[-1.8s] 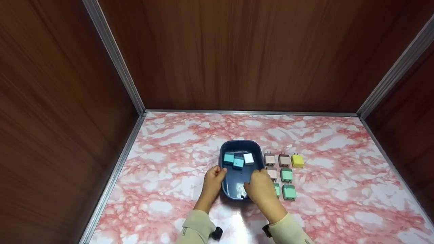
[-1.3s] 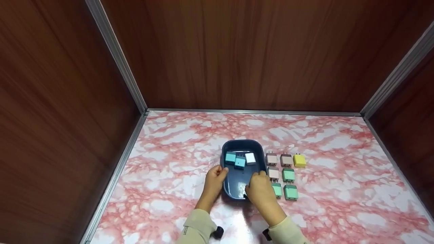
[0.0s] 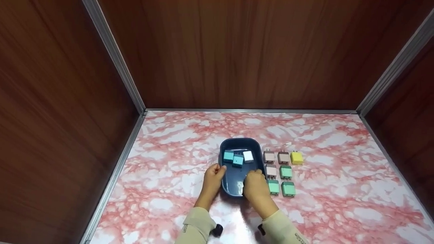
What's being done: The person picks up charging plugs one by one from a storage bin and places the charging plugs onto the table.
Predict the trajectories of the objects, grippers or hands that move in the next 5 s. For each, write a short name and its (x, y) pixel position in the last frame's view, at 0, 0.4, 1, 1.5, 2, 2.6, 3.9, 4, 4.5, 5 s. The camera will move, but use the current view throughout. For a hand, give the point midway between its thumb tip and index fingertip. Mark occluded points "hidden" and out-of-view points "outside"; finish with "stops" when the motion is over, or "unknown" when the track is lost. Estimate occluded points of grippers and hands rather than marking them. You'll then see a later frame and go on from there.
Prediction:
teal charging plug: hidden (244, 179) (251, 175) (261, 172) (273, 169) (288, 168) (301, 171) stops
right hand: (254, 178) (250, 178) (254, 171) (265, 167) (277, 165) (293, 163) (304, 167) stops

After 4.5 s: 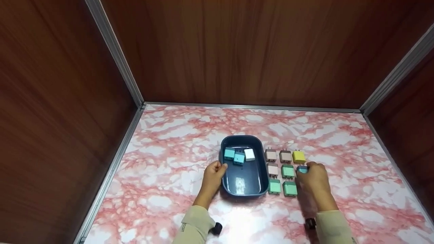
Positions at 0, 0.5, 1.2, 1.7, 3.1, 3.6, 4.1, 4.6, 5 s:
right hand: (306, 166) (305, 167) (306, 167) (307, 164) (280, 150) (265, 153) (257, 153) (248, 154) (243, 154)

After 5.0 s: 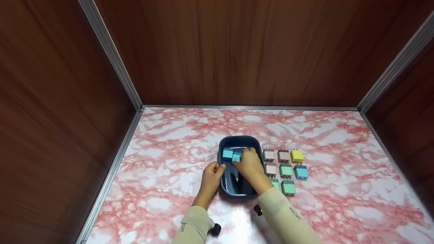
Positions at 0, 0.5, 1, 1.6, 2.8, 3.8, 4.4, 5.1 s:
teal charging plug: (237, 158) (237, 158) (236, 157) (236, 158) (239, 157) (243, 156) (249, 158) (257, 161)
right hand: (241, 155) (239, 155) (240, 154) (241, 156) (243, 155) (247, 153) (254, 155) (262, 158)

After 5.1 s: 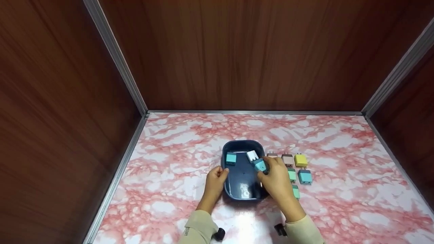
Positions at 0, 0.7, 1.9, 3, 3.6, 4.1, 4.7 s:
teal charging plug: (260, 165) (272, 170) (297, 179) (311, 188) (312, 193) stops
right hand: (265, 162) (277, 167) (303, 176) (317, 186) (318, 190) stops

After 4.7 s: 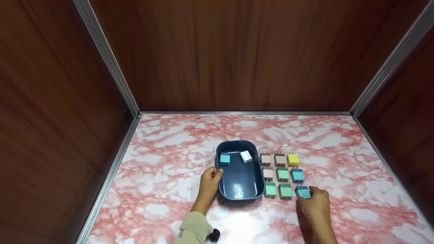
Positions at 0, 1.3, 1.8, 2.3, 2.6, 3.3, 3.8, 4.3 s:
right hand: (309, 190) (293, 174) (263, 161) (250, 154) (246, 154) (244, 157) (245, 153) (244, 152)

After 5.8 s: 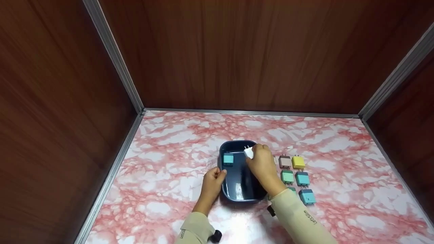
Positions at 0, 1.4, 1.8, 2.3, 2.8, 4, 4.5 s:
white charging plug: (249, 152) (279, 150) (286, 152) (295, 153) (306, 155) (313, 162) (312, 163)
right hand: (255, 152) (284, 150) (291, 150) (300, 152) (309, 153) (316, 162) (315, 163)

